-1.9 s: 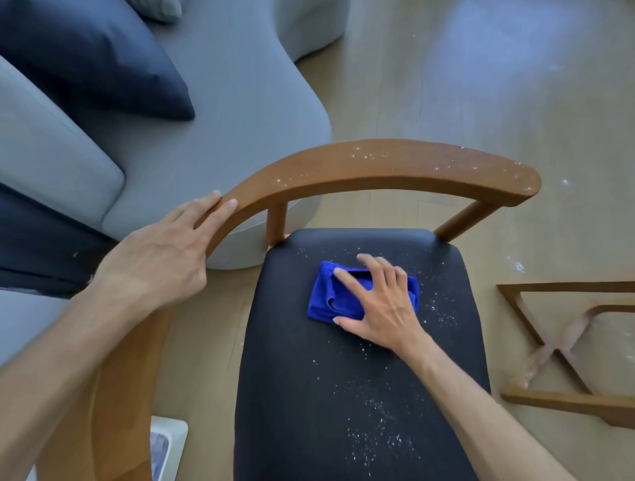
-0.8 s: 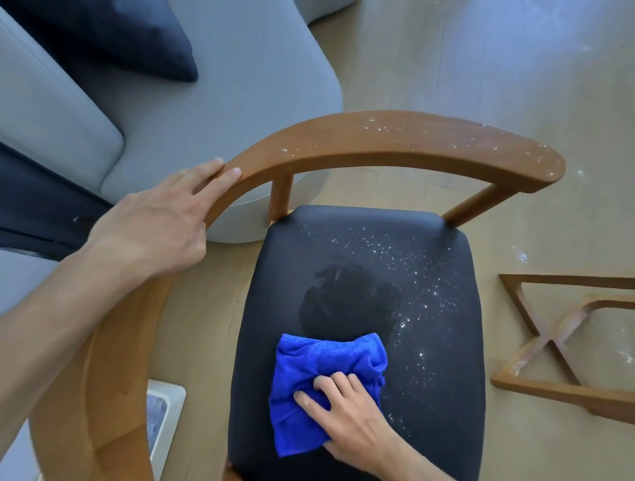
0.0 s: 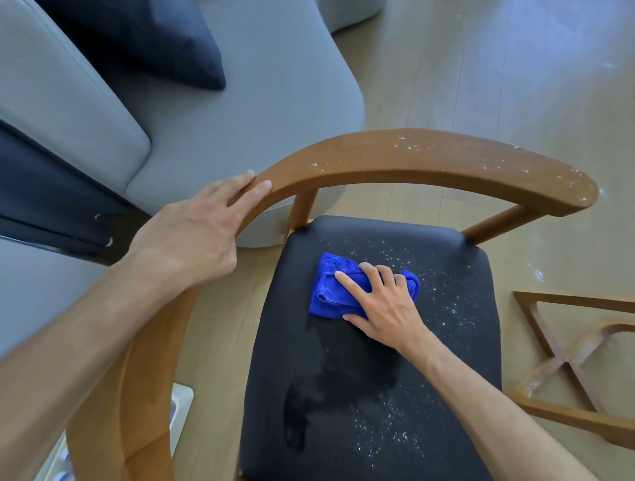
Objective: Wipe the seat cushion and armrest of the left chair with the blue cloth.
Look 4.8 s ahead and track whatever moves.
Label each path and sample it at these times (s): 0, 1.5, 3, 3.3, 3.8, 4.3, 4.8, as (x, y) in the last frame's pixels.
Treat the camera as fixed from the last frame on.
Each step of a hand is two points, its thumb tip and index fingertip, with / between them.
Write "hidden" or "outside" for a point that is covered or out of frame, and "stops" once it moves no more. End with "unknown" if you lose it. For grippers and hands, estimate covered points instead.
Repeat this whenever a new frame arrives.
blue cloth: (357, 289) (342, 416) (466, 335) (335, 441) (275, 459) (315, 261) (342, 298)
left hand: (234, 228)/(266, 170) (203, 241)/(251, 186) (245, 257)/(248, 182) (238, 256)/(244, 186) (238, 258)/(245, 189) (239, 255)/(243, 186) (233, 258)/(239, 188)
right hand: (349, 317)/(345, 274) (360, 416)/(332, 406) (475, 343)/(474, 312) outside/(327, 439) outside/(262, 463) (323, 270)/(315, 248) (351, 306)/(331, 283)

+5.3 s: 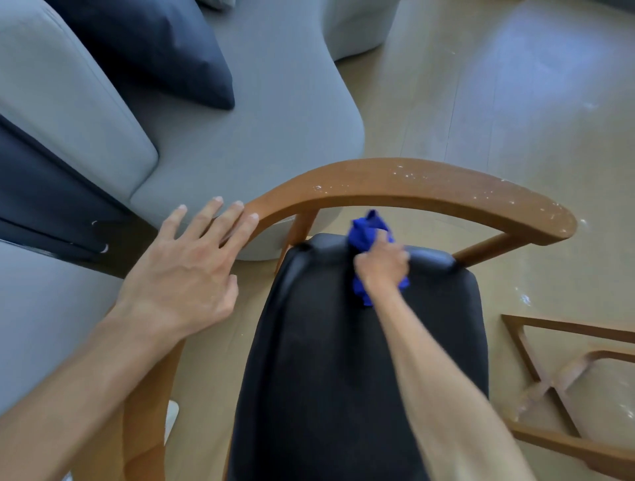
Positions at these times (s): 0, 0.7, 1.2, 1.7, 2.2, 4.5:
blue cloth: (375, 253) (454, 314) outside (422, 310) (335, 466) (490, 339)
left hand: (228, 275)/(240, 217) (232, 273)/(244, 214) (223, 275)/(247, 216) (225, 272)/(250, 213) (227, 265)/(242, 208) (191, 338)/(192, 258)
right hand: (371, 256)/(380, 238) (458, 320)/(467, 295) outside (428, 318)/(432, 287) outside/(326, 451) (502, 354)/(491, 324)

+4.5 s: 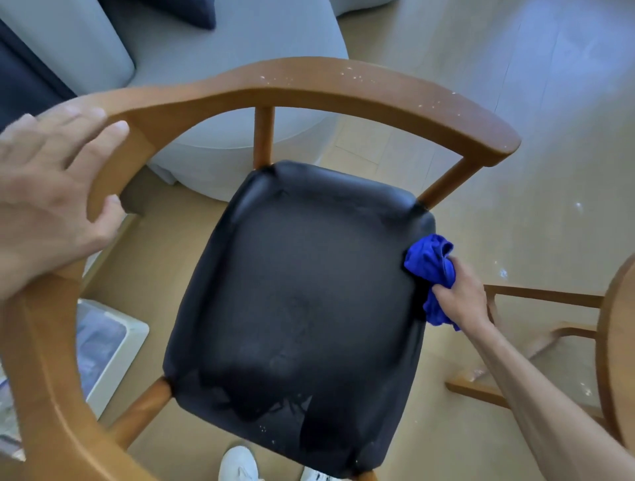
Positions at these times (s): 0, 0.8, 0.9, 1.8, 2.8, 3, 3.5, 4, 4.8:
blue cloth: (434, 273) (186, 322) (186, 331) (327, 434) (274, 190) (213, 247) (348, 222) (280, 362) hidden
left hand: (113, 199)/(119, 121) (101, 193)/(109, 122) (103, 192)/(107, 121) (99, 193)/(107, 124) (104, 189)/(115, 123) (99, 195)/(112, 126) (102, 192)/(111, 126) (92, 202)/(101, 162) unknown
right hand: (442, 286)/(438, 259) (194, 331)/(176, 305) (194, 347)/(175, 324) (334, 422)/(305, 422) (269, 190)/(276, 173) (174, 260)/(177, 249) (357, 238)/(355, 211) (302, 372)/(275, 331) unknown

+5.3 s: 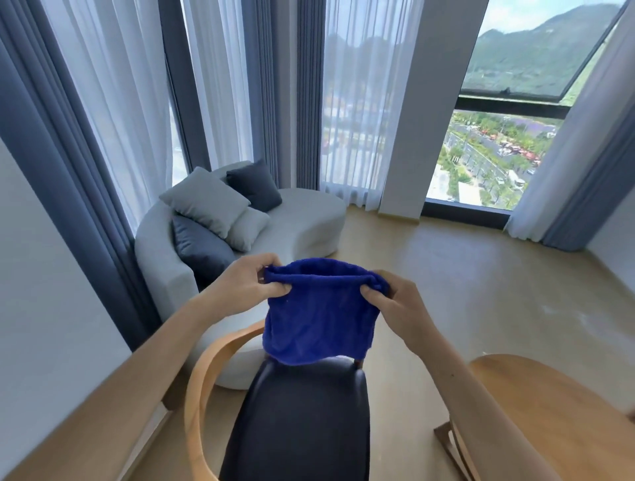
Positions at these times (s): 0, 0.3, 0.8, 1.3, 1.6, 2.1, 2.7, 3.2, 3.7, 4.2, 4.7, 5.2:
blue cloth: (320, 312) (307, 316) (301, 317) (311, 325) (317, 328) (321, 337) (333, 314) (328, 318) (324, 400) (313, 436) outside outside
left hand: (286, 286)/(283, 284) (283, 280)/(269, 272) (274, 286)/(299, 282) (282, 288)/(301, 293) (293, 280)/(299, 290) (296, 275)/(310, 295) (339, 299)/(327, 264) (326, 299)/(318, 273) (244, 358)/(236, 345) (224, 373)/(218, 358) (223, 374)/(216, 358) (221, 380)/(214, 360)
right hand: (364, 286)/(354, 282) (352, 288)/(341, 279) (330, 286)/(319, 284) (331, 297)/(317, 289) (334, 295)/(323, 288) (331, 302)/(331, 296) (336, 275)/(349, 246) (327, 333)/(329, 312) (326, 405)/(322, 384) (319, 452)/(315, 421) outside outside/(376, 467)

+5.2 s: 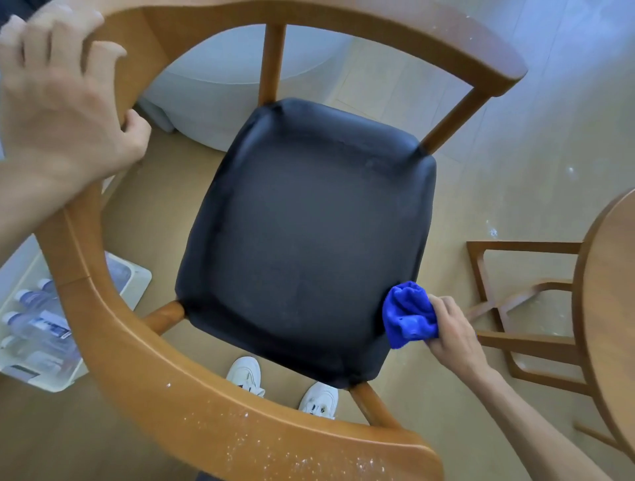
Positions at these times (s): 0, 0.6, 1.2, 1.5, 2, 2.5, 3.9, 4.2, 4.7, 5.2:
blue cloth: (413, 315) (347, 305) (357, 123) (244, 152) (213, 208) (246, 180) (220, 219) (285, 296) (312, 240) (312, 299)
left hand: (141, 117)/(112, 58) (123, 90)/(100, 35) (134, 90)/(117, 19) (127, 96)/(116, 20) (123, 97)/(114, 22) (120, 99)/(115, 18) (127, 93)/(121, 27) (131, 101)/(122, 31) (129, 105)/(122, 27) (121, 101)/(119, 48)
right hand: (435, 335)/(427, 301) (369, 303)/(343, 275) (358, 127)/(375, 107) (249, 166)/(244, 132) (220, 209)/(201, 190) (262, 199)/(247, 169) (235, 254)/(217, 223) (299, 300)/(277, 293) (331, 256)/(313, 224) (319, 299)/(302, 270)

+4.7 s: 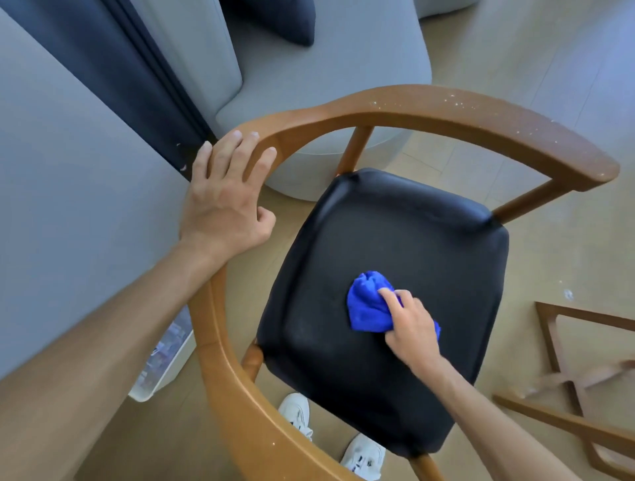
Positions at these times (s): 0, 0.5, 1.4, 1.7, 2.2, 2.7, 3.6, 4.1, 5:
blue cloth: (382, 307) (385, 371) (207, 369) (214, 360) (218, 363) outside outside outside outside
left hand: (258, 207)/(262, 152) (259, 212)/(260, 171) (186, 266)/(211, 238) (195, 269)/(215, 234) (222, 273)/(234, 248) (250, 331)/(251, 304) (248, 345)/(250, 316) (249, 347)/(252, 318) (249, 347)/(262, 313)
right hand: (400, 326)/(383, 291) (392, 373)/(375, 341) (179, 386)/(263, 353) (184, 407)/(210, 361) (200, 382)/(206, 349) outside outside outside outside

